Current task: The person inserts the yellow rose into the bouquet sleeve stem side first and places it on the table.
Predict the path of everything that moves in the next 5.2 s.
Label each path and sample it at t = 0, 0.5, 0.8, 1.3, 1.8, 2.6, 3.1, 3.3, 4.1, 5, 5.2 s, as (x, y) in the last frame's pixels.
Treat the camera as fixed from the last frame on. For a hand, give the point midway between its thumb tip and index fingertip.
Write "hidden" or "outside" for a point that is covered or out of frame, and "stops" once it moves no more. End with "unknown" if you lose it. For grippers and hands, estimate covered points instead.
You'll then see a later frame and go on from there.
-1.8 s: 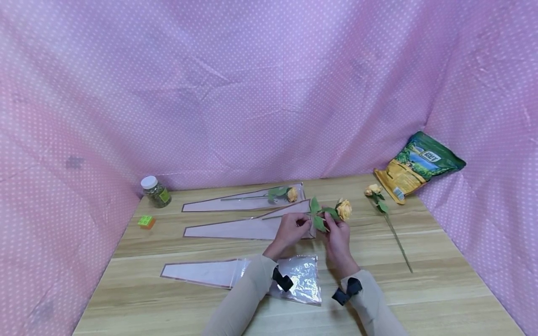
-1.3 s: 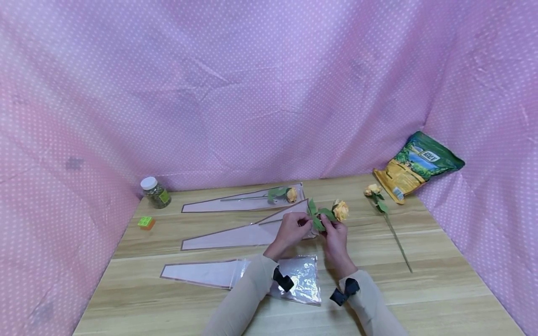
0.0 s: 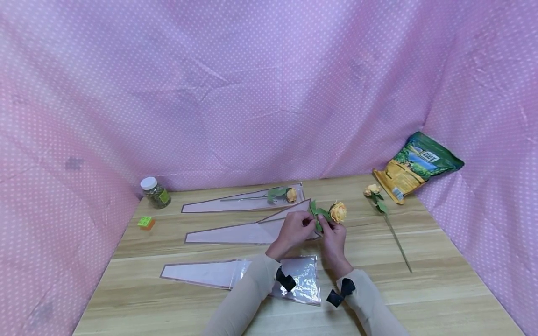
left hand: (315, 224) (316, 225) (315, 224) (314, 222) (316, 222) (305, 213) (299, 224) (296, 225) stops
right hand: (318, 214) (317, 215) (318, 216) (320, 216) (317, 218) (318, 215) (320, 214) (320, 214) (316, 217) (339, 203) (337, 203)

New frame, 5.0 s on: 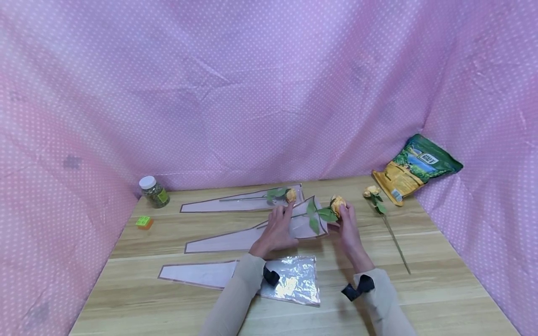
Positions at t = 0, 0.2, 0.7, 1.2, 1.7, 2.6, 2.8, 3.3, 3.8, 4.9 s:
yellow rose with leafy stem: (314, 215) (312, 215) (310, 217) (308, 219) (306, 220) (305, 221) (304, 221) (303, 221) (301, 224) (298, 225)
right hand: (339, 204) (337, 204) (338, 208) (336, 214) (333, 212) (329, 212) (330, 211) (328, 214) (326, 218) (320, 220)

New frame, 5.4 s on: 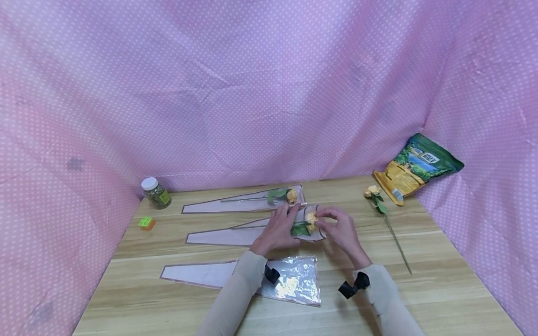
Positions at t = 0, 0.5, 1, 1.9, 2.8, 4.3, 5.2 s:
yellow rose with leafy stem: (296, 227) (294, 227) (283, 224) (278, 224) (280, 223) (275, 221) (275, 221)
clear tapered bouquet sleeve: (256, 232) (254, 232) (242, 230) (239, 229) (243, 226) stops
clear tapered bouquet sleeve: (230, 276) (230, 276) (230, 276) (230, 276) (230, 276) (244, 284) (223, 290)
left hand: (298, 224) (297, 225) (283, 221) (280, 222) (284, 224) (266, 271) (271, 300)
right hand: (316, 221) (313, 222) (308, 223) (304, 230) (306, 232) (312, 277) (310, 298)

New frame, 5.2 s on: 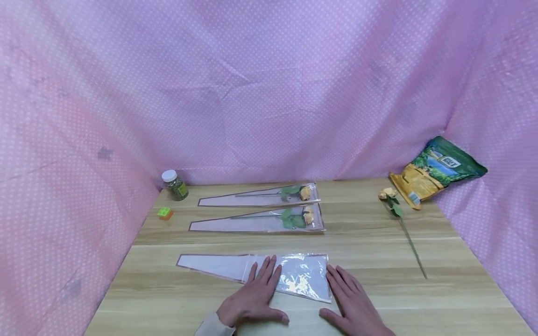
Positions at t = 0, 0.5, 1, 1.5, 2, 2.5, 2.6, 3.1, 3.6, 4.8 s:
clear tapered bouquet sleeve: (255, 270) (257, 266) (259, 261) (261, 261) (259, 260) (260, 259) (260, 259) (257, 259) stops
right hand: (322, 295) (322, 284) (323, 267) (343, 236) (323, 221) (321, 227) (320, 228) (312, 232) (314, 233) (308, 239)

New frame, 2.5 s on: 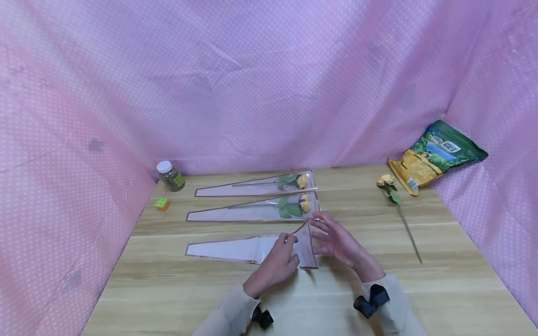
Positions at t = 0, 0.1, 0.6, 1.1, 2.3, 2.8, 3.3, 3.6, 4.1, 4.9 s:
left hand: (296, 250) (296, 250) (296, 252) (294, 254) (298, 243) (302, 242) (301, 240) (303, 244) (300, 248) (316, 245)
right hand: (316, 216) (315, 217) (307, 221) (309, 223) (303, 228) (305, 228) (309, 240) (314, 241) (317, 239) (324, 241)

